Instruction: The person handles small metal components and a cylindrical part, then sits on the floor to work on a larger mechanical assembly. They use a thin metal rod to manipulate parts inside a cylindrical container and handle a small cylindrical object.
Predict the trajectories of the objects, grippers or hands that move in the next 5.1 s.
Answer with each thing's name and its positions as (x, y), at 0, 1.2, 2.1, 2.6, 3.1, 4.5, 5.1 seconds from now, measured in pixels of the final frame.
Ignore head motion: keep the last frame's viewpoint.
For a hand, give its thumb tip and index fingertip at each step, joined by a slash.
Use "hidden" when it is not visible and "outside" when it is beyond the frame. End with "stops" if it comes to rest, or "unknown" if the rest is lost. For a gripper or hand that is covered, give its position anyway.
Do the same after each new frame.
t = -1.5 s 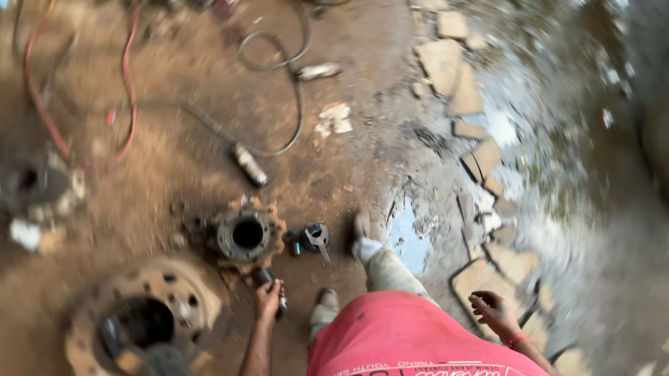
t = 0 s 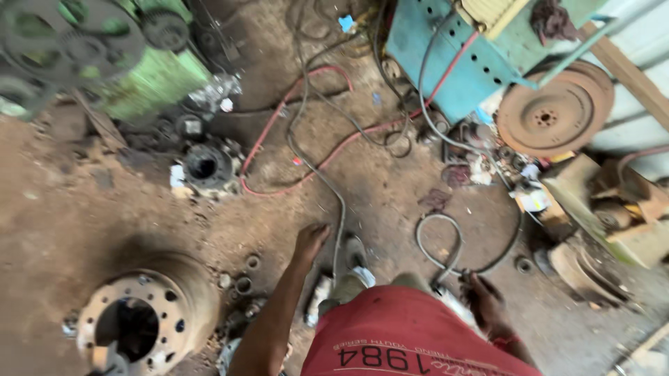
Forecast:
small tubular metal fitting: (467, 282) outside outside outside outside outside outside
left hand: (327, 229)/(329, 230) outside outside outside outside outside outside
right hand: (474, 274)/(464, 271) outside outside outside outside outside outside

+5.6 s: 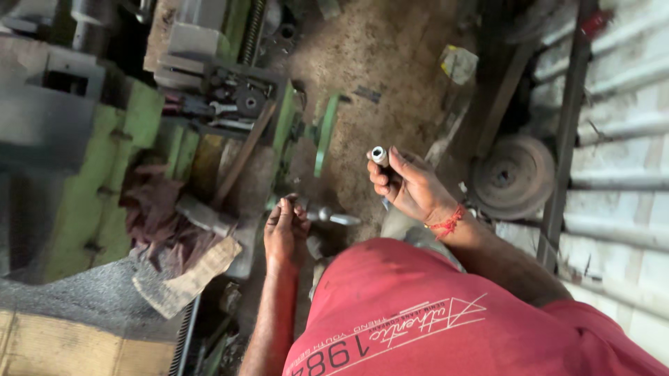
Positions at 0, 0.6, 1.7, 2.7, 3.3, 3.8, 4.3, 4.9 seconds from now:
small tubular metal fitting: (383, 160) (483, 17) outside hidden hidden hidden hidden hidden
left hand: (283, 201)/(293, 197) (359, 85)/(369, 86) outside outside outside outside outside outside
right hand: (396, 151)/(375, 158) (488, 3)/(476, 21) outside outside outside outside outside outside

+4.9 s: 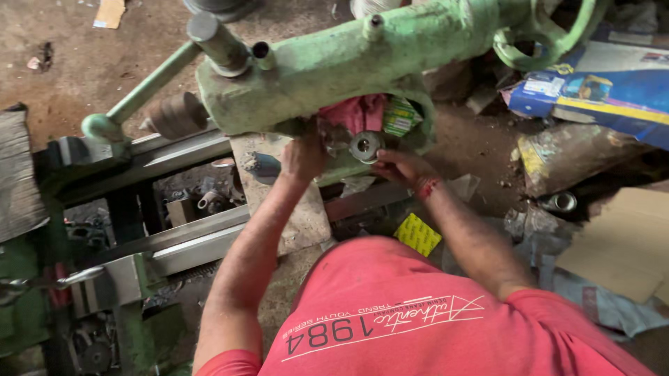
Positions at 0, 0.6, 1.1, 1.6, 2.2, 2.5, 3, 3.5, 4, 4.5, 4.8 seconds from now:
small tubular metal fitting: hidden hidden (361, 295) (313, 362) outside outside outside outside outside outside outside
round metal part with center hole: (366, 146) (383, 184) (326, 284) outside outside outside outside outside outside outside outside
left hand: (322, 141)/(314, 118) (382, 213)/(373, 169) (324, 294)/(319, 275) outside outside outside outside outside outside outside outside
right hand: (378, 152)/(371, 153) (408, 181)/(365, 190) (342, 281)/(327, 286) (319, 362)/(303, 359) outside outside outside outside outside outside outside

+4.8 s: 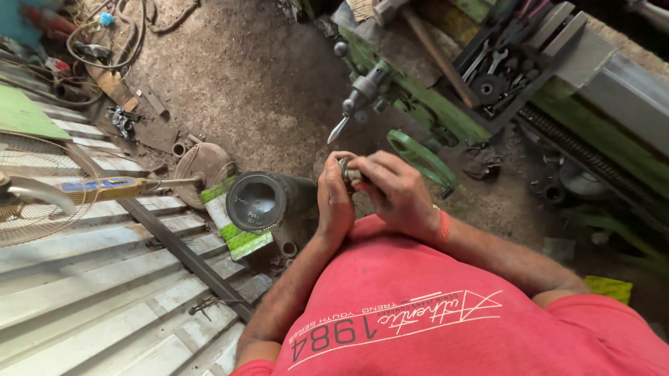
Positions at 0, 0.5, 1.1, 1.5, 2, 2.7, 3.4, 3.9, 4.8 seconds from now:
small tubular metal fitting: (355, 174) (369, 169) (374, 163) (369, 154) (360, 164) (369, 165) (371, 169) (373, 160) (376, 167)
round metal part with center hole: (345, 172) (356, 171) (362, 165) (358, 165) (350, 163) (357, 166) (360, 176) stops
left hand: (330, 159)/(354, 159) (342, 161)/(366, 160) (347, 150)/(371, 153) (343, 151)/(367, 153) (336, 147)/(362, 151) (344, 149)/(368, 156) (345, 162)/(369, 165) stops
right hand: (358, 175)/(353, 160) (373, 171)/(368, 153) (377, 165)/(374, 148) (371, 164)/(366, 148) (365, 166)/(359, 150) (373, 168)/(369, 151) (374, 173)/(368, 159) (375, 174)/(370, 159) (378, 181)/(373, 166)

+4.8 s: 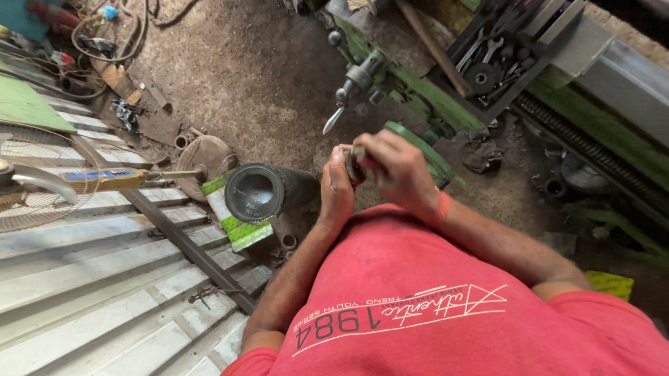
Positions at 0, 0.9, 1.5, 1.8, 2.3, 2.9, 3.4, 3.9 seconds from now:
small tubular metal fitting: (360, 153) (360, 160) (358, 151) (360, 154) (356, 152) (356, 160) (369, 141) (379, 146)
round metal part with center hole: (352, 165) (351, 166) (350, 160) (353, 163) (349, 162) (351, 164) (357, 160) (329, 151)
left hand: (334, 150)/(362, 155) (337, 152)/(364, 157) (334, 146)/(360, 152) (335, 146)/(362, 152) (334, 145)/(358, 163) (336, 146)/(362, 157) (335, 143)/(362, 152) (312, 136)/(343, 142)
right hand: (362, 167)/(356, 152) (364, 168)/(359, 150) (364, 161)/(353, 146) (365, 164)/(357, 147) (363, 164)/(352, 147) (360, 163)/(353, 148) (369, 148)/(365, 135) (392, 142)/(369, 145)

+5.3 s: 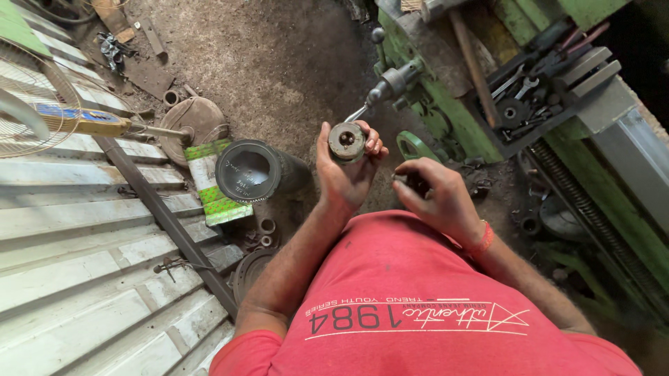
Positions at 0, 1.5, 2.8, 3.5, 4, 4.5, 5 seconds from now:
small tubular metal fitting: (410, 182) (411, 176) (410, 172) (414, 169) (412, 176) (410, 180) (410, 167)
round metal part with center hole: (347, 141) (387, 172) (388, 172) (386, 173) (385, 174) (384, 170) (384, 167)
left hand: (324, 123)/(361, 131) (373, 151)/(400, 163) (375, 150)/(402, 163) (376, 151)/(400, 165) (374, 151)/(399, 166) (375, 148)/(399, 161) (374, 147)/(397, 160)
right hand: (397, 186)/(398, 172) (397, 173)/(400, 160) (400, 170)/(403, 161) (402, 173)/(404, 160) (402, 177)/(403, 165) (401, 171)/(402, 159) (402, 166)/(403, 155)

